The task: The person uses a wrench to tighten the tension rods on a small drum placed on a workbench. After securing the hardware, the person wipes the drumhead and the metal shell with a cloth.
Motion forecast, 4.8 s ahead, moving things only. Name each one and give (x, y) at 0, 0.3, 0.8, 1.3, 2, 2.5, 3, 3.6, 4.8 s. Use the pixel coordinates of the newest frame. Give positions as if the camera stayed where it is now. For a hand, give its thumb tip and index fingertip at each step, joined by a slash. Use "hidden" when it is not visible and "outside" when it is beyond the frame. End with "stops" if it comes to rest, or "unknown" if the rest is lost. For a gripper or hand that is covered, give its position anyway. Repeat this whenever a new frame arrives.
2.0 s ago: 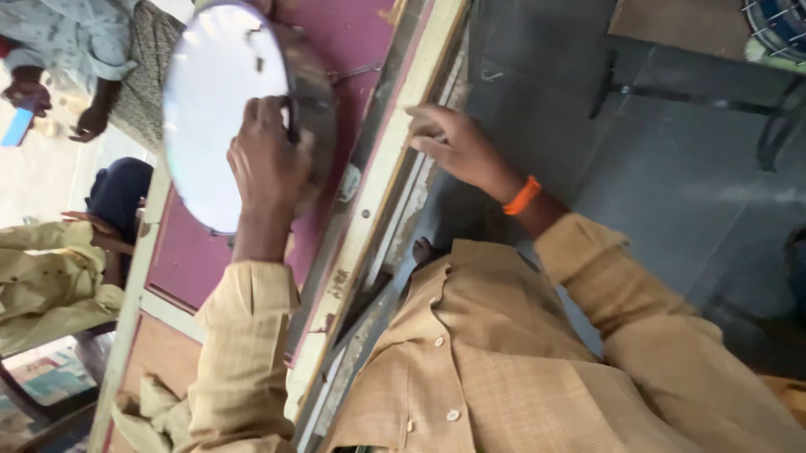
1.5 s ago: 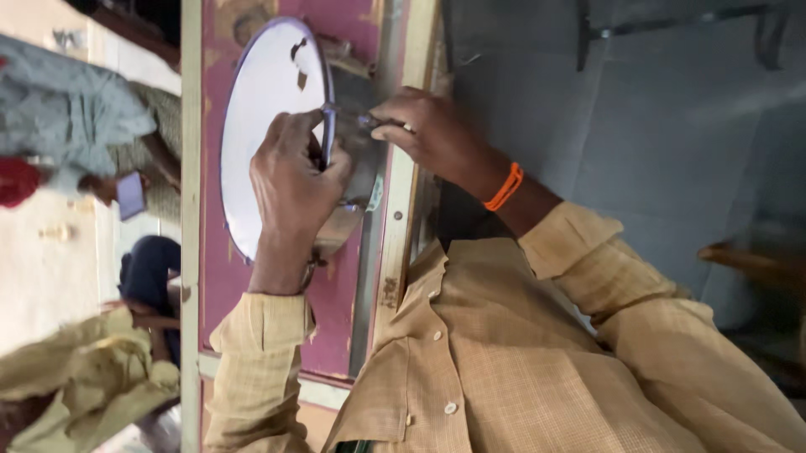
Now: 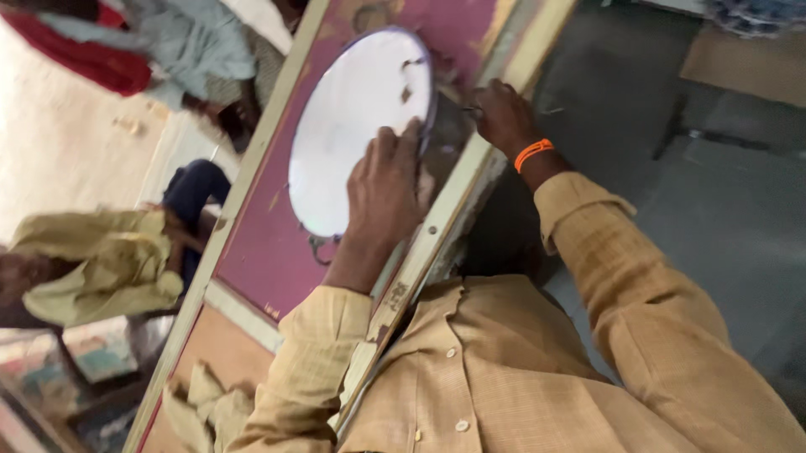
small metal drum with torn white head: (371, 136) (367, 150) (363, 153) (379, 152) (383, 164) (335, 176) (332, 191) (315, 196) (295, 196)
small steel wrench: (474, 109) (513, 124) (514, 139) (507, 128) (447, 178) (464, 170) (479, 163) (380, 87) (235, 81)
left hand: (422, 168)/(411, 116) (421, 165)/(409, 144) (419, 158)/(406, 143) (435, 167)/(422, 141) (360, 141)/(346, 120) (325, 177)/(300, 155) (309, 179)/(288, 162) (302, 188)/(278, 170) (285, 185)/(253, 172)
right hand: (477, 111)/(476, 104) (512, 124)/(509, 124) (551, 107)/(525, 103) (534, 110)/(527, 97) (431, 185)/(417, 163) (505, 235)/(498, 219) (487, 169)/(473, 155) (383, 128)/(405, 115) (225, 109)/(246, 94)

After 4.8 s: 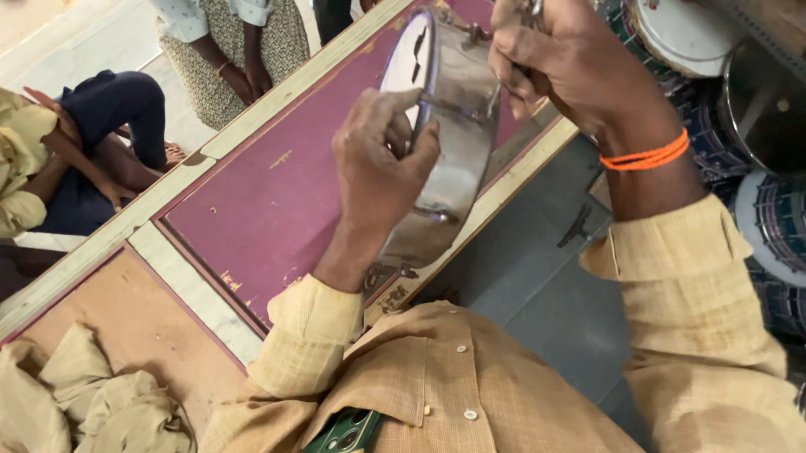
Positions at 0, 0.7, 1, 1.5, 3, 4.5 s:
small metal drum with torn white head: (438, 141) (429, 129) (433, 127) (426, 127) (435, 121) (431, 113)
small steel wrench: (529, 18) (539, 40) (494, 58) (472, 110) (496, 44) (517, 55)
left hand: (431, 126)/(418, 95) (413, 98)/(402, 72) (418, 104)/(405, 76) (413, 81)/(400, 56) (424, 111)/(411, 80) (448, 85)/(427, 55)
right hand: (497, 29)/(503, 32) outside/(562, 4) (506, 5)/(498, 25) (462, 157)/(449, 157) outside (497, 65)/(516, 40)

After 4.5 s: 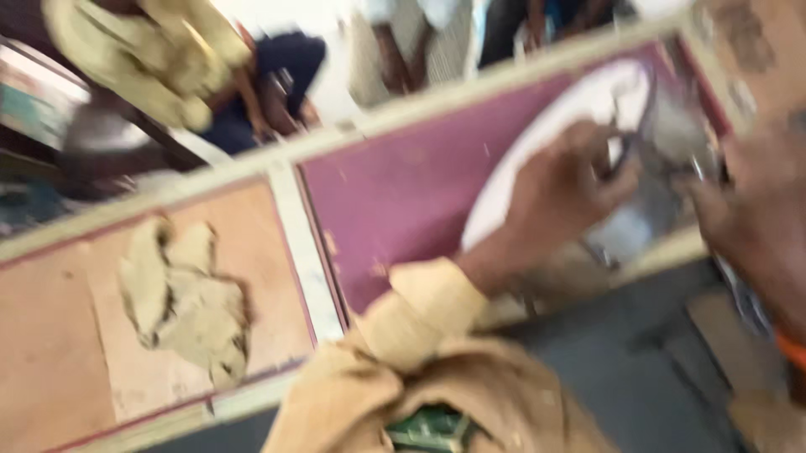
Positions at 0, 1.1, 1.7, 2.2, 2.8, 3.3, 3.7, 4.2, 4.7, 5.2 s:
small metal drum with torn white head: (604, 182) (589, 192) (588, 201) (586, 200) (582, 193) (594, 197) (618, 198) (605, 203) (597, 200) (596, 206)
small steel wrench: (708, 166) (683, 175) (697, 188) (698, 189) (717, 178) (729, 183) (740, 189) (748, 198) (743, 192) (744, 201)
left hand: (637, 166)/(626, 133) (624, 172)/(618, 144) (621, 179)/(615, 148) (613, 178)/(609, 149) (634, 167)/(626, 133) (653, 176)/(643, 136) (638, 176)/(629, 156) (634, 177)/(623, 158) (638, 172)/(619, 160) (631, 173)/(618, 152)
right hand: (681, 166)/(713, 153) (683, 189)/(708, 178) (663, 204)/(697, 176) (665, 198)/(682, 176) (685, 191)/(702, 177) unknown

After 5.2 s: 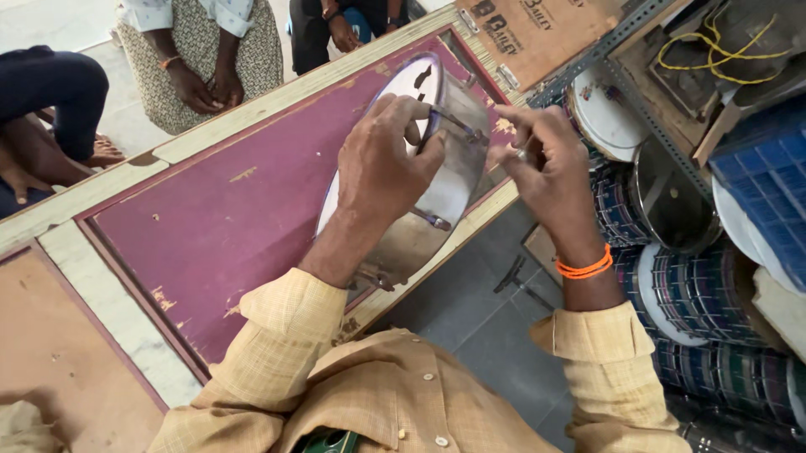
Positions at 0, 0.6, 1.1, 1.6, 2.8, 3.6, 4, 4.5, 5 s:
small metal drum with torn white head: (418, 174) (425, 170) (416, 172) (427, 169) (435, 167) (441, 163) (440, 164) (440, 172) (444, 179)
small steel wrench: (524, 151) (519, 135) (503, 152) (490, 140) (564, 101) (514, 111) (494, 166) (529, 125) (502, 139)
left hand: (440, 137)/(426, 118) (438, 133)/(425, 99) (433, 133)/(422, 100) (432, 158)/(428, 104) (436, 141)/(433, 93) (436, 143)/(438, 96) (430, 143)/(434, 95) (427, 149)/(436, 102) (431, 157)/(443, 111)
right hand: (488, 157)/(499, 127) (485, 141)/(493, 128) (483, 148)/(483, 128) (490, 144)/(494, 129) (575, 71)/(568, 67) (518, 76)/(510, 85) (475, 200)/(476, 202) (574, 102)/(546, 119) (528, 107)/(513, 129)

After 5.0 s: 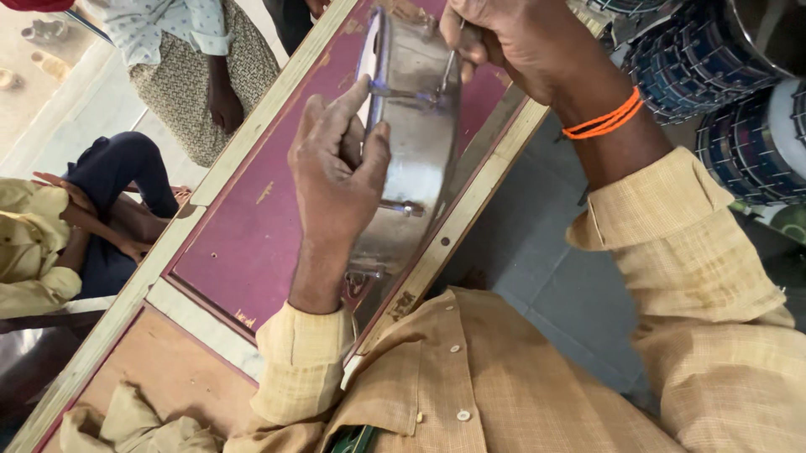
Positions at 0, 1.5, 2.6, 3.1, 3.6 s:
small metal drum with torn white head: (405, 145) (404, 153) (414, 144) (380, 129) (392, 122)
small steel wrench: (452, 57) (452, 110) hidden (499, 33) (446, 34)
left hand: (380, 130)/(359, 78) (378, 129)/(364, 80) (379, 123)/(371, 69) (324, 84)/(326, 39) (342, 72)/(341, 32)
right hand: outside/(461, 35) (424, 156)/(429, 149) (436, 129)/(441, 126) (479, 45)/(479, 33) (440, 46)/(453, 36)

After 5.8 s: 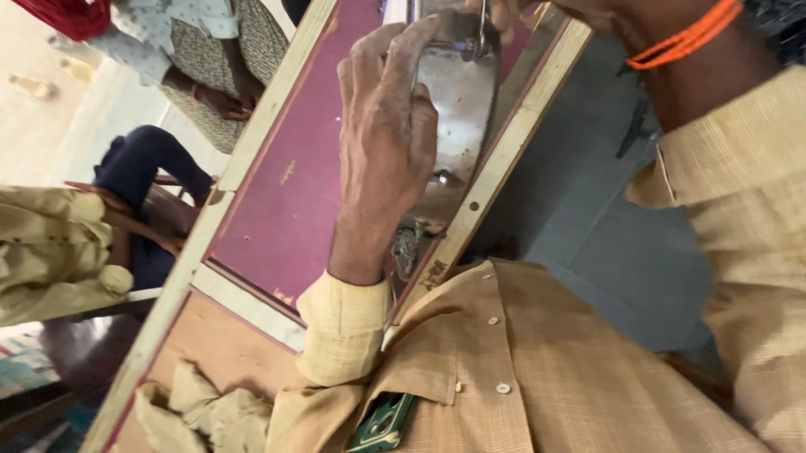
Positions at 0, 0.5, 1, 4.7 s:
small metal drum with torn white head: (443, 120) (419, 97) (424, 78) (426, 86)
small steel wrench: hidden (514, 45) outside hidden
left hand: (410, 95)/(424, 31) (379, 41)/outside (388, 60)/outside (392, 60)/(361, 1)

